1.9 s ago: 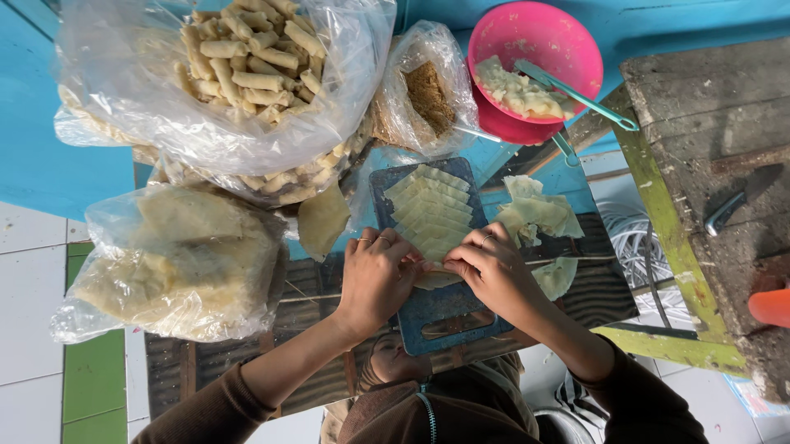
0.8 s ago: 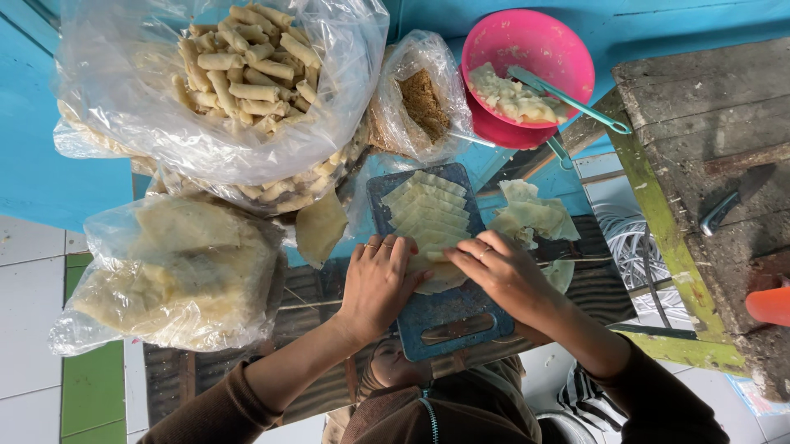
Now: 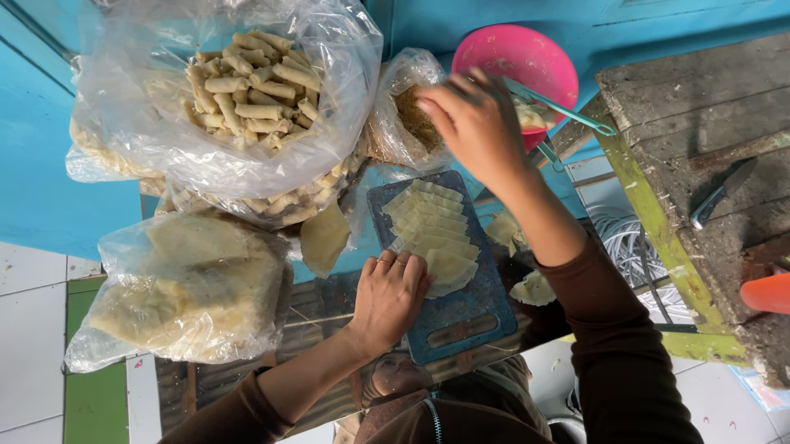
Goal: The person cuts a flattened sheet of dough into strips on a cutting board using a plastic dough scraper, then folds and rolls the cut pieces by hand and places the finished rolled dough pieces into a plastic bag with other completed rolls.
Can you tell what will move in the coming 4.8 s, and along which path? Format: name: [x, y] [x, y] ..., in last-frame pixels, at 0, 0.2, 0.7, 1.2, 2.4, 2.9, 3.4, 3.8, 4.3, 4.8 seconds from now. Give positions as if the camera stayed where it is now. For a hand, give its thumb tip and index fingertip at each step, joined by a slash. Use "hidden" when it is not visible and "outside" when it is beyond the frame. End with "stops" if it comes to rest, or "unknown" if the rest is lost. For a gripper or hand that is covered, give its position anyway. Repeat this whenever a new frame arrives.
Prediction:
clear plastic spoon: [443, 145] [440, 145] [437, 135] [456, 233] [471, 224] [462, 138] stops
left hand: [430, 275]/[417, 271] [430, 279]/[418, 265] [425, 278]/[411, 262] [444, 292]/[411, 261] [450, 298]/[414, 260] [441, 300]/[426, 264] [421, 302]/[431, 290] [422, 302]/[433, 293] [417, 305]/[437, 286] [417, 303]/[435, 284]
right hand: [418, 103]/[421, 95] [444, 152]/[445, 138] [445, 130]/[439, 126] [490, 236]/[476, 227] [507, 232]/[495, 223] [470, 216]/[479, 208] [462, 277]/[472, 269] [452, 287]/[453, 270] [459, 279]/[465, 255] [451, 292]/[444, 264]

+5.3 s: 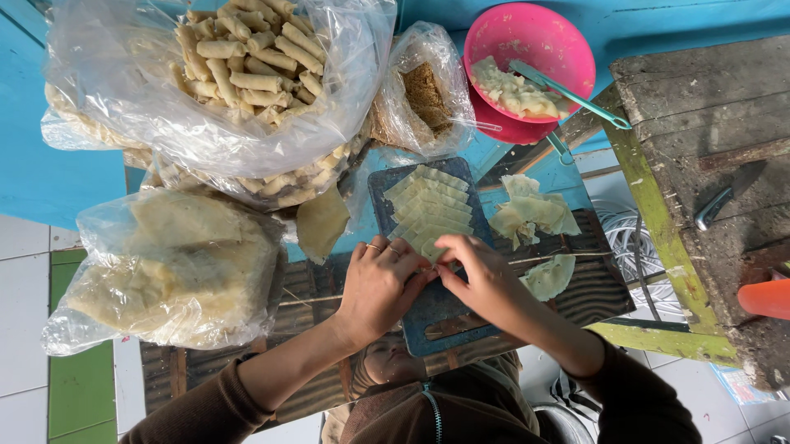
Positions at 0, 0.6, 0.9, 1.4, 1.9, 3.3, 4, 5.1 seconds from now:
clear plastic spoon: [470, 122] [470, 122] [470, 122] [470, 122] [470, 122] [470, 122] hidden [445, 121]
pale dough wrapper: [433, 260] [434, 268] [436, 269] [433, 270] [431, 266] [423, 246] hidden [210, 2]
left hand: [432, 279]/[423, 267] [429, 280]/[425, 263] [424, 275]/[425, 264] [424, 273]/[422, 264] [425, 263]/[413, 258] [421, 249]/[406, 225] [421, 249]/[406, 243] [411, 248]/[401, 240]
right hand: [439, 270]/[440, 243] [449, 278]/[443, 268] [451, 263]/[445, 261] [444, 275]/[447, 263] [442, 268]/[443, 259] [451, 251]/[430, 235] [395, 65]/outside [440, 112]/[442, 105]

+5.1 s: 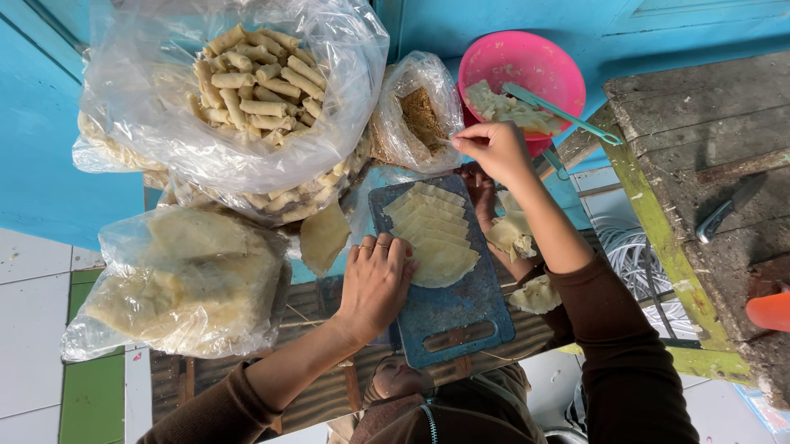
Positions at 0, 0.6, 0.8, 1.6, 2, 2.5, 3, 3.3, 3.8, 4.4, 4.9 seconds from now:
clear plastic spoon: [444, 141] [449, 121] [456, 123] [463, 258] [460, 262] [460, 257] [444, 138] stops
left hand: [414, 264]/[404, 255] [414, 266]/[399, 260] [413, 266]/[399, 260] [412, 270]/[401, 259] [408, 271]/[410, 260] [413, 275]/[416, 261] [415, 277]/[416, 257] [424, 288]/[420, 267] [415, 292]/[421, 270] [416, 295]/[424, 272] [416, 280]/[417, 274]
right hand: [440, 133]/[441, 126] [459, 107]/[461, 104] [469, 106]/[468, 103] [499, 257]/[491, 249] [490, 267]/[488, 253] [494, 259]/[491, 248] [451, 171]/[467, 150] [466, 264]/[480, 247] [451, 269]/[456, 254] [448, 285]/[438, 275] [435, 296]/[432, 277]

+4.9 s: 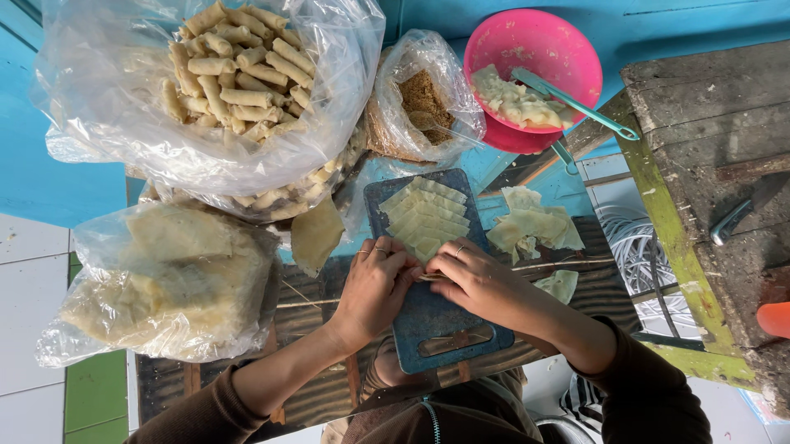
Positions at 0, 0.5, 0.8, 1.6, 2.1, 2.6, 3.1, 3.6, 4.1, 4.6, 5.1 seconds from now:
pale dough wrapper: [427, 275] [429, 267] [427, 268] [429, 266] [426, 256] [429, 251] [422, 243] [447, 217] outside [308, 105] [308, 105]
left hand: [414, 274]/[415, 268] [426, 270]/[417, 264] [424, 267]/[411, 254] [424, 261]/[413, 253] [421, 257]/[415, 249] [424, 255]/[415, 246] [411, 250]/[403, 230] [409, 255]/[394, 245] [423, 241]/[407, 229] [416, 239]/[414, 219] [417, 243]/[413, 223]
right hand: [433, 291]/[430, 272] [436, 262]/[440, 253] [438, 263]/[441, 255] [441, 260]/[440, 252] [436, 256]/[439, 246] [439, 249]/[438, 240] [437, 250]/[428, 233] [463, 223]/[452, 205] [410, 23]/outside [448, 130]/[451, 121] [449, 121]/[449, 113]

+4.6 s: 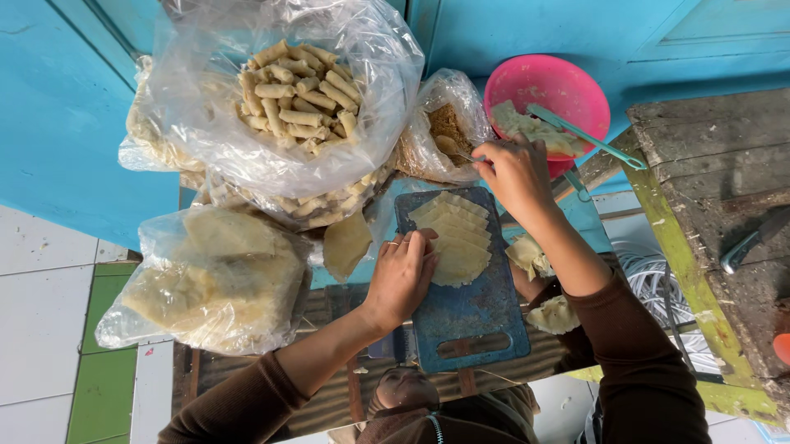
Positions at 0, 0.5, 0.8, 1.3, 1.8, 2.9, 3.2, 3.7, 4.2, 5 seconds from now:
clear plastic spoon: [462, 153] [465, 153] [471, 147] [474, 249] [471, 265] [474, 159] stops
left hand: [434, 259]/[433, 239] [434, 262]/[431, 243] [436, 262]/[431, 239] [454, 286]/[431, 239] [456, 285]/[433, 238] [448, 293]/[444, 255] [449, 294]/[444, 256] [443, 293]/[442, 256] [446, 284]/[447, 257] [436, 292]/[439, 277]
right hand: [466, 158]/[470, 149] [468, 149]/[468, 143] [476, 144]/[475, 136] [504, 256]/[498, 248] [511, 277]/[499, 268] [479, 264]/[489, 256] [462, 265]/[465, 256] [457, 287]/[459, 264] [469, 276]/[470, 252] [461, 283]/[454, 274]

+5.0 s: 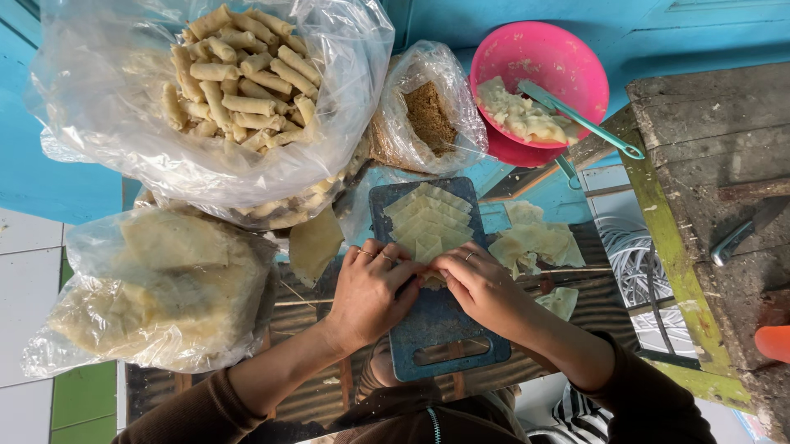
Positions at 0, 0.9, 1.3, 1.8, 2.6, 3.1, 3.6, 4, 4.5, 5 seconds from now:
clear plastic spoon: [457, 146] [457, 146] [457, 146] [457, 146] [457, 146] [457, 146] [457, 146] [451, 145] [445, 145] [459, 126]
pale dough wrapper: [431, 274] [430, 265] [428, 263] [428, 257] [423, 235] [419, 225] [486, 129] [293, 32] stops
left hand: [417, 283]/[420, 269] [422, 261]/[407, 253] [420, 268]/[417, 256] [419, 255]/[413, 248] [415, 240]/[409, 236] [413, 226]/[402, 216] [418, 229]/[405, 222] [421, 222]/[417, 217] [426, 230]/[415, 214] [426, 234]/[417, 214]
right hand: [443, 274]/[435, 264] [439, 259]/[449, 247] [437, 270]/[442, 257] [443, 255]/[437, 247] [436, 238]/[433, 226] [442, 234]/[430, 221] [495, 143]/[511, 139] [449, 95]/[461, 89] [448, 139]/[446, 126] [471, 120]/[470, 106]

